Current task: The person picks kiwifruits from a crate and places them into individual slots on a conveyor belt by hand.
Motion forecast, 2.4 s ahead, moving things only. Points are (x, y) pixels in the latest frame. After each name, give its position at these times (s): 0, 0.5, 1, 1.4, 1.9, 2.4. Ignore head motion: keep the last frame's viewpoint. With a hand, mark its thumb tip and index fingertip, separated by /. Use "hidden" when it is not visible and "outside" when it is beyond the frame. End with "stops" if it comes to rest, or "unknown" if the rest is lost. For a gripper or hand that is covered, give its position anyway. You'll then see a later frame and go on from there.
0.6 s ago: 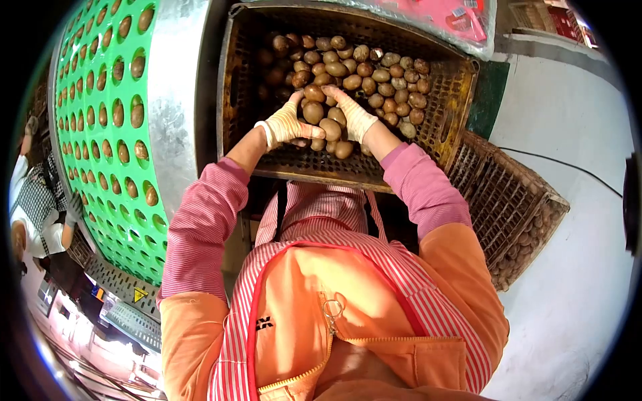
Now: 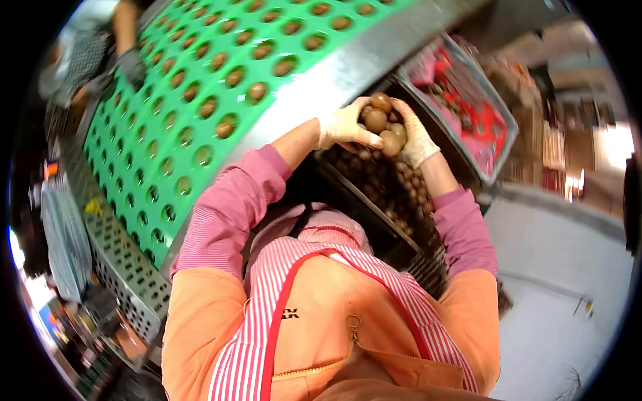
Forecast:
handful of brown kiwifruits: (383, 124) (155, 158) (132, 208) hidden hidden hidden
left hand: (383, 145)/(380, 105) (157, 178)/(147, 146) (124, 217)/(121, 210) (114, 200)/(111, 196) (126, 160)/(118, 149) (131, 145)/(121, 138)
right hand: (396, 97)/(378, 104) (139, 141)/(147, 149) (132, 209)/(134, 196) (150, 128)/(149, 114) (163, 130)/(147, 120) (166, 152)/(156, 136)

